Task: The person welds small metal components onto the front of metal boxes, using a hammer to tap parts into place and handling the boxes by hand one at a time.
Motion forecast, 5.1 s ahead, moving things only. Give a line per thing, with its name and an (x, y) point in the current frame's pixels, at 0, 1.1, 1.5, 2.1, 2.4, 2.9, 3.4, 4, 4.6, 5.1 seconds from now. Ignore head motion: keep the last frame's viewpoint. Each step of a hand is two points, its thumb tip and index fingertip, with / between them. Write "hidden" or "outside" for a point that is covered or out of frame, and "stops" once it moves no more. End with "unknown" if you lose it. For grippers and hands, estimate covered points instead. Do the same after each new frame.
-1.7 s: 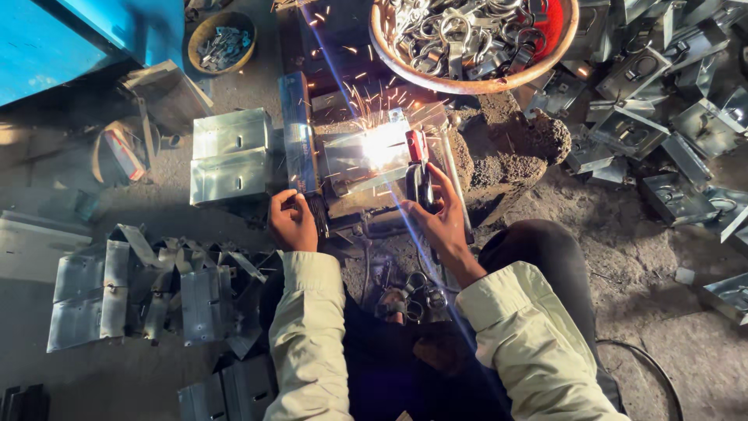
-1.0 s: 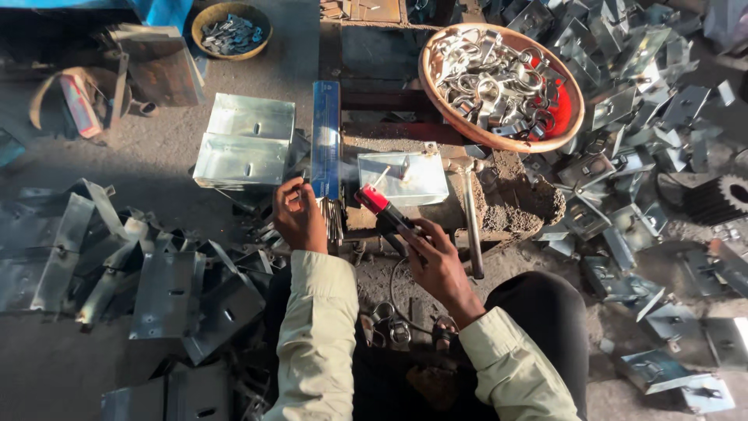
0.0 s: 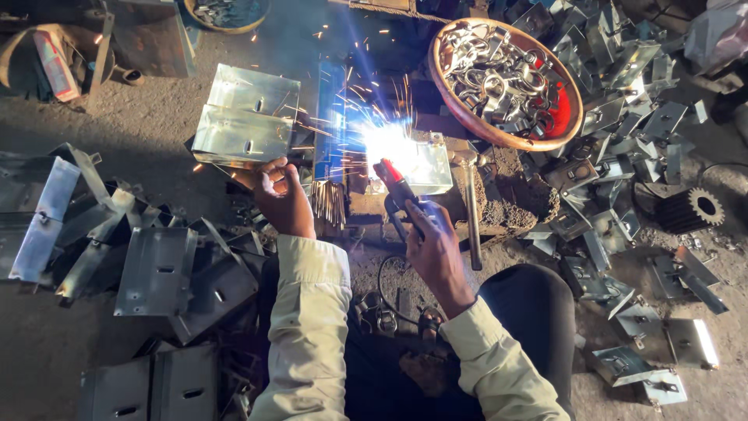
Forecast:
red and black welding electrode holder: (401, 194) (403, 194) (637, 223) (575, 350) (559, 356) (556, 353) hidden hidden hidden hidden
shiny sheet-metal box with latch: (410, 167) (410, 167) (410, 167) (414, 169) (397, 161) outside hidden hidden hidden hidden
shiny slotted sheet-metal box: (185, 384) (185, 384) (185, 384) hidden hidden hidden hidden (182, 382) (219, 233) (417, 183)
left hand: (289, 166)/(283, 161) (280, 166)/(276, 163) (319, 168)/(305, 147) (378, 193)/(363, 135) (348, 149)/(350, 145) (556, 326)/(568, 240) (183, 338)/(148, 331) (212, 380)/(194, 376) (170, 244)/(180, 235) (395, 198)/(405, 196)
right hand: (416, 229)/(409, 200) (414, 227)/(411, 200) (669, 250)/(616, 233) (577, 339)/(547, 337) (570, 350)/(532, 344) (574, 348)/(553, 354) unknown

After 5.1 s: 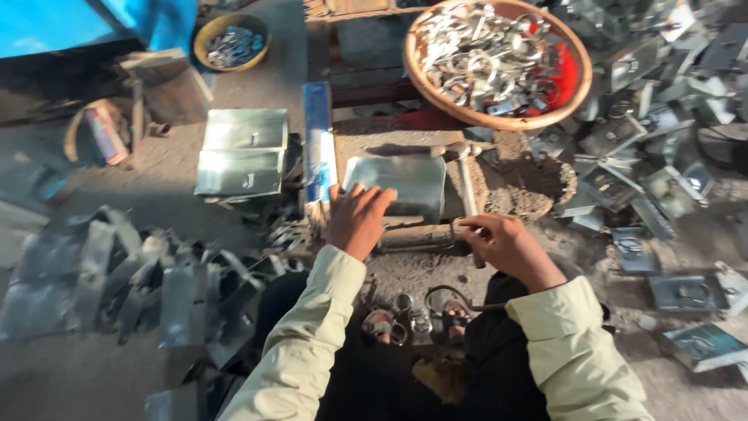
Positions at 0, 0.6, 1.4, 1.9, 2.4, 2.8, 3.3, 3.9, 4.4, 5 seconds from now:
shiny slotted sheet-metal box: (395, 187) (409, 218) (410, 223) stops
metal-handled hammer: (467, 196) (467, 196) (467, 196) (467, 196) (467, 196) (467, 196) (467, 196) (467, 196) (464, 185) (598, 331)
chrome ring latch handle: hidden (495, 87) (489, 99) (429, 189) (417, 214) (421, 213) (416, 216) (405, 224) (406, 227) (413, 230)
left hand: (374, 208)/(384, 203) (437, 254)/(431, 226) (466, 256)/(439, 221) (426, 228)/(415, 207) (433, 234)/(424, 222) (423, 225)/(417, 221) (407, 219)/(405, 214) (415, 253)/(418, 242) (421, 261)/(420, 242) (432, 275)/(427, 246)
right hand: (464, 234)/(461, 221) (488, 96)/(497, 70) (482, 122)/(494, 108) (441, 199)/(433, 220) (430, 211)/(426, 218) (429, 215)/(429, 216) (415, 227)/(416, 223) (437, 210)/(436, 204) (457, 216)/(458, 205) (551, 303)/(557, 300)

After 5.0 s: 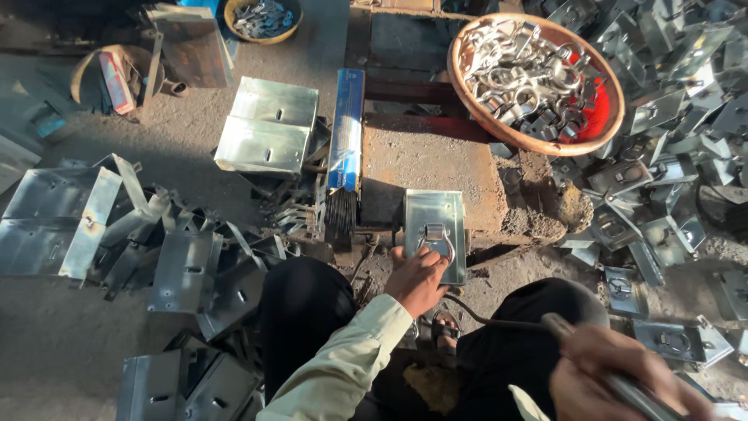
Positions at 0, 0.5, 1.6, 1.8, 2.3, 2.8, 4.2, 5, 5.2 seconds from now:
red and black welding electrode holder: hidden hidden hidden hidden hidden (625, 360) (457, 207) stops
shiny slotted sheet-metal box: (435, 236) (429, 228) (414, 170) (414, 147) (412, 163) (417, 175) stops
metal-handled hammer: (625, 384) (543, 205) (474, 209) (496, 204) (490, 197) stops
chrome ring latch handle: (435, 242) (427, 243) (438, 167) (440, 154) hidden hidden hidden hidden hidden
left hand: (446, 291)/(446, 262) (446, 273)/(440, 257) (417, 135)/(406, 142) (385, 135)/(393, 143) (402, 169)/(398, 150) (415, 161)/(426, 152) stops
right hand: (579, 346)/(585, 344) (524, 248)/(533, 224) (477, 249)/(482, 224) (489, 211)/(494, 191) (666, 332)/(649, 347) (639, 344)/(602, 333) (430, 231)/(473, 206) stops

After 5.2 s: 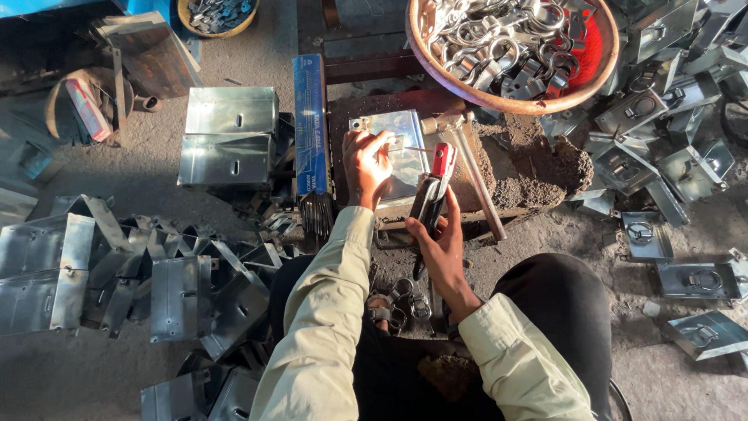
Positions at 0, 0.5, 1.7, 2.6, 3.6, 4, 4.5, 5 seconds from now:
red and black welding electrode holder: (432, 189) (431, 189) (428, 186) (589, 208) hidden hidden hidden hidden
shiny slotted sheet-metal box: (390, 157) (390, 154) (391, 155) (388, 159) (386, 152) (382, 201) (422, 216) (431, 207)
chrome ring latch handle: hidden hidden hidden hidden hidden (385, 183) (420, 206) (430, 213)
left hand: (383, 144)/(391, 135) (383, 141)/(388, 131) (386, 140)/(389, 132) (378, 142)/(384, 131) (406, 192)/(348, 189) (337, 232)/(392, 224) (367, 241)/(430, 249) (377, 246)/(442, 239)
right hand: (410, 222)/(446, 186) (406, 223)/(441, 186) (404, 221)/(443, 181) (606, 223)/(569, 215) (630, 331)/(634, 320) (503, 309)/(527, 288) (450, 185)/(490, 127) (442, 242)/(454, 214)

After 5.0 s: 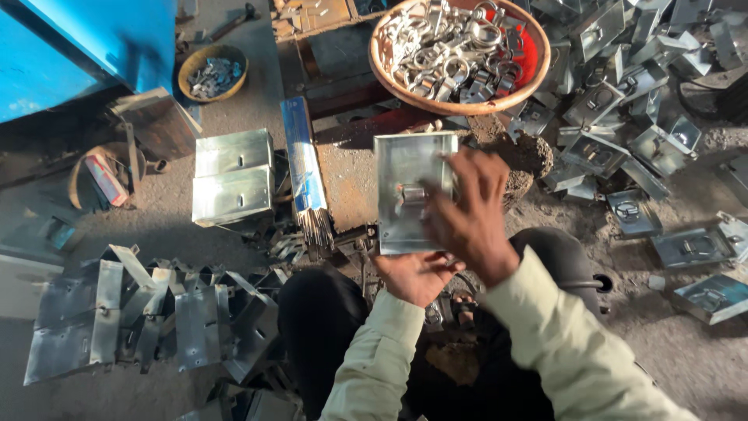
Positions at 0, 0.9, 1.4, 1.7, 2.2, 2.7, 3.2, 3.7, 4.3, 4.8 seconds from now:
red and black welding electrode holder: hidden (623, 289) (498, 195) (434, 203) (427, 201) stops
shiny slotted sheet-metal box: (416, 193) (394, 183) stops
left hand: (380, 235)/(434, 224) (376, 223)/(347, 168) (340, 215)/(326, 201) (325, 214)/(314, 203) stops
right hand: (425, 215)/(426, 185) (612, 288)/(589, 292) (516, 198)/(505, 187) (415, 229)/(446, 199) (407, 228)/(435, 196) stops

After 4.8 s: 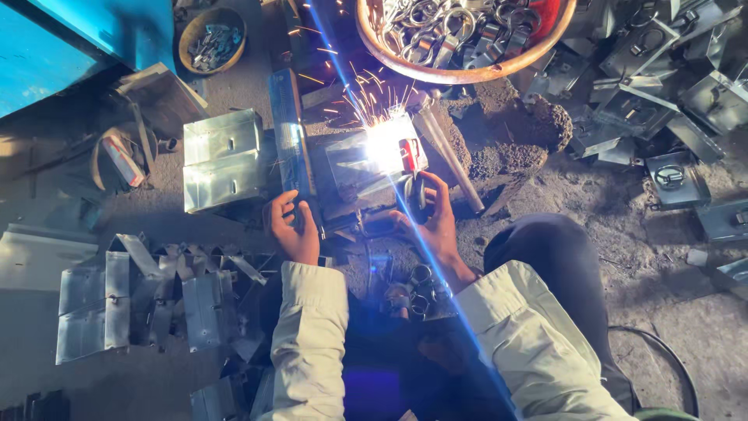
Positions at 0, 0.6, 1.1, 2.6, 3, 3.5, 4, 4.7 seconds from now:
red and black welding electrode holder: (414, 180) (424, 172) (403, 193) (385, 194) (387, 192) (383, 202) (391, 195) (391, 193)
left hand: (303, 205)/(295, 193) (301, 203)/(292, 194) (298, 205)/(284, 197) (284, 200)/(269, 193) stops
right hand: (392, 217)/(422, 174) (411, 198)/(434, 161) (406, 237)/(417, 183) (398, 236)/(389, 194) (400, 233)/(391, 193) (404, 234)/(393, 203) (405, 232)/(397, 197) (410, 226)/(406, 194)

